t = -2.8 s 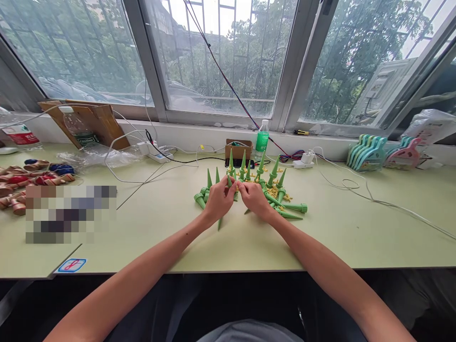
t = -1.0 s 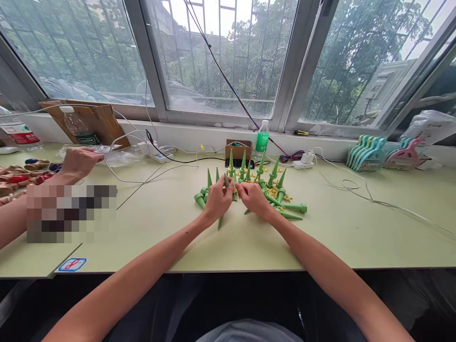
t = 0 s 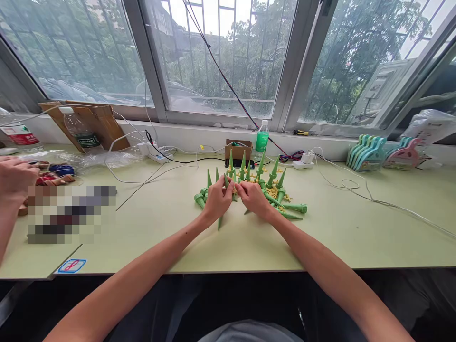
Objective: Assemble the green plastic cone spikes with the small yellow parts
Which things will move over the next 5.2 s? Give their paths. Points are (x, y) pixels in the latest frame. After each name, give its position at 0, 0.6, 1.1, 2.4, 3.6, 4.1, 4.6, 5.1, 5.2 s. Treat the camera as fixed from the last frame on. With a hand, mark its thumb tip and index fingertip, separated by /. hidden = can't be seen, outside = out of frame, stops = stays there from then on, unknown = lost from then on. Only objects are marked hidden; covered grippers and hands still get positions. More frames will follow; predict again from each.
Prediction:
green plastic cone spike: (227, 181) (227, 182) (228, 183) (234, 187) (237, 182) (242, 188) stops
left hand: (235, 183)/(233, 186) (235, 183)/(233, 186) (235, 183)/(233, 187) (239, 189)/(239, 194) (235, 188)/(234, 184) (238, 190)/(237, 190) (253, 217)/(256, 220) (255, 227)/(256, 232) (255, 229)/(255, 234)
right hand: (236, 185)/(243, 196) (235, 184)/(242, 194) (236, 183)/(243, 194) (239, 182)/(247, 197) (244, 180)/(248, 186) (252, 172)/(251, 176) (251, 173)/(254, 182) (245, 181)/(246, 177) (243, 182)/(245, 181)

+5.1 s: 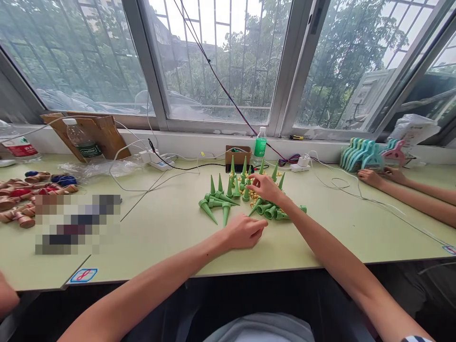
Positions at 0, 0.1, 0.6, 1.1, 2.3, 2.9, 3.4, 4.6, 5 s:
green plastic cone spike: (226, 213) (226, 213) (226, 213) (226, 213) (233, 203) stops
small yellow plastic part: hidden hidden hidden hidden hidden (251, 197) (244, 197) (240, 189) (241, 188)
left hand: (259, 229)/(260, 234) (259, 231)/(259, 236) (260, 234)/(264, 236) (237, 197)/(231, 201) (242, 204)/(238, 202) (241, 196)/(240, 200) (239, 192)/(237, 198) stops
right hand: (248, 186)/(248, 181) (245, 186)/(247, 185) (245, 184)/(248, 186) (257, 178)/(259, 184) (255, 198)/(258, 201) (252, 201)/(255, 203) (246, 199)/(248, 200) (241, 189)/(239, 192) (242, 189)/(240, 192)

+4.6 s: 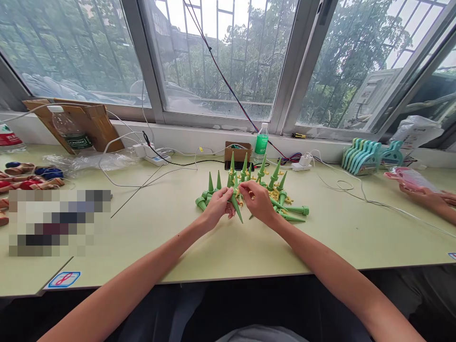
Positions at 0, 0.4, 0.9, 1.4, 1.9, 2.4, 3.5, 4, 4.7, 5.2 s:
green plastic cone spike: (235, 204) (236, 204) (235, 202) (232, 204) (233, 204) (232, 204) (232, 203) (232, 203) (231, 194) (236, 193)
left hand: (237, 189)/(234, 197) (238, 189)/(234, 197) (235, 188)/(232, 196) (234, 189)/(229, 198) (235, 188)/(229, 199) (234, 188)/(230, 199) (234, 188)/(230, 199) (233, 188)/(228, 201) (226, 181)/(227, 186) (234, 188)/(233, 188)
right hand: (241, 188)/(238, 191) (241, 188)/(239, 190) (240, 188)/(242, 193) (238, 191)/(244, 197) (238, 190)/(243, 200) (236, 194)/(236, 202) (239, 189)/(243, 200) (239, 189)/(244, 202) (240, 191)/(241, 200) (242, 188)/(245, 199)

